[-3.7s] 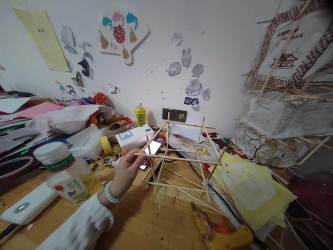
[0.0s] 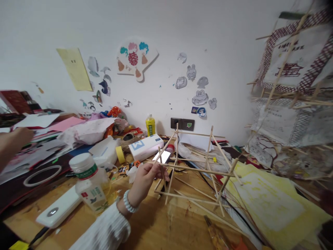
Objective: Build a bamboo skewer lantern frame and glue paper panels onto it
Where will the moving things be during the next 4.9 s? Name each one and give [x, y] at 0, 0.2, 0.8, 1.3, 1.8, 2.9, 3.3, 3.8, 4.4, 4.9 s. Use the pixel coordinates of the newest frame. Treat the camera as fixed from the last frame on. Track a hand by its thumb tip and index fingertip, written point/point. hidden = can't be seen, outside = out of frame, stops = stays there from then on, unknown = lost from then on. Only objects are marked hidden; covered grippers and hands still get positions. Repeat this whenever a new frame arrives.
left hand: [161, 162]/[165, 173] [160, 163]/[164, 173] [158, 164]/[160, 163] [157, 164]/[157, 159] [157, 162]/[158, 160] [160, 162]/[160, 160] [159, 163]/[159, 162] [159, 163]/[159, 163] [159, 166]/[160, 166] [160, 165]/[159, 163]

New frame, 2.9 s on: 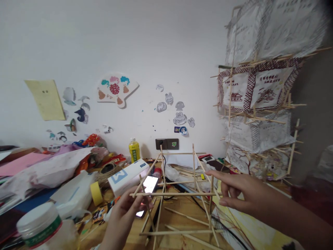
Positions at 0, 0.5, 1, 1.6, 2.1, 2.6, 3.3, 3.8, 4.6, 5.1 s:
left hand: [145, 194]/[146, 190] [145, 196]/[145, 194] [145, 196]/[145, 195] [145, 199]/[146, 199] [146, 198]/[145, 196] [145, 197]/[146, 194] [144, 197]/[142, 193] stops
right hand: [220, 198]/[204, 173] [218, 196]/[204, 171] [218, 198]/[205, 173] [217, 198]/[204, 174] [219, 196]/[205, 171] [221, 199]/[205, 171] [219, 190]/[203, 173] stops

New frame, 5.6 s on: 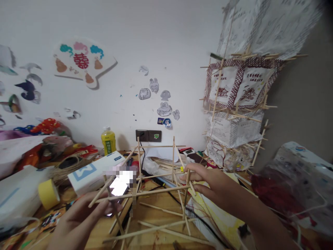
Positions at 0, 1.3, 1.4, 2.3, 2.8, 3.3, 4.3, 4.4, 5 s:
left hand: [108, 200]/[107, 195] [109, 197]/[106, 182] [109, 198]/[110, 191] [112, 199]/[116, 209] [111, 199]/[115, 210] [110, 198]/[114, 210] [110, 201]/[115, 208] [109, 203]/[114, 205] [108, 202]/[114, 210]

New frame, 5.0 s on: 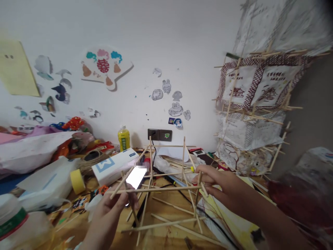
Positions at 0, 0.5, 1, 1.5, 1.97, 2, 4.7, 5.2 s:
bare bamboo skewer frame: [163, 187] [165, 184] [174, 170] [186, 157] [207, 167] [207, 167] hidden [190, 181]
tiered lantern with illustrated paper panels: [254, 110] [254, 110] [254, 110] [254, 110] [254, 110] [254, 110] hidden [203, 127]
left hand: [131, 191]/[134, 199] [143, 199]/[146, 204] [154, 183]/[158, 185] [201, 166]/[204, 155] [224, 173]/[221, 159] [221, 173]/[220, 160] unknown
right hand: [206, 184]/[191, 172] [213, 185]/[199, 163] [229, 166]/[221, 153] [202, 170]/[193, 159] [215, 157]/[208, 152] [216, 156]/[209, 152] unknown

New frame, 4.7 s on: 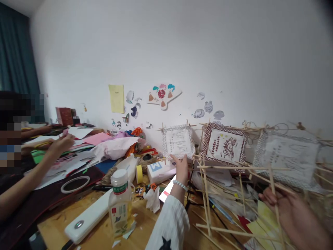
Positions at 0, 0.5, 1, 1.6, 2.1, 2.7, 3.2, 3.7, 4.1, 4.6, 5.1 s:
bare bamboo skewer frame: hidden [238, 204] [237, 202] [239, 191] [239, 191] [239, 191] [239, 191] [239, 191] [239, 191] [239, 191] [242, 183]

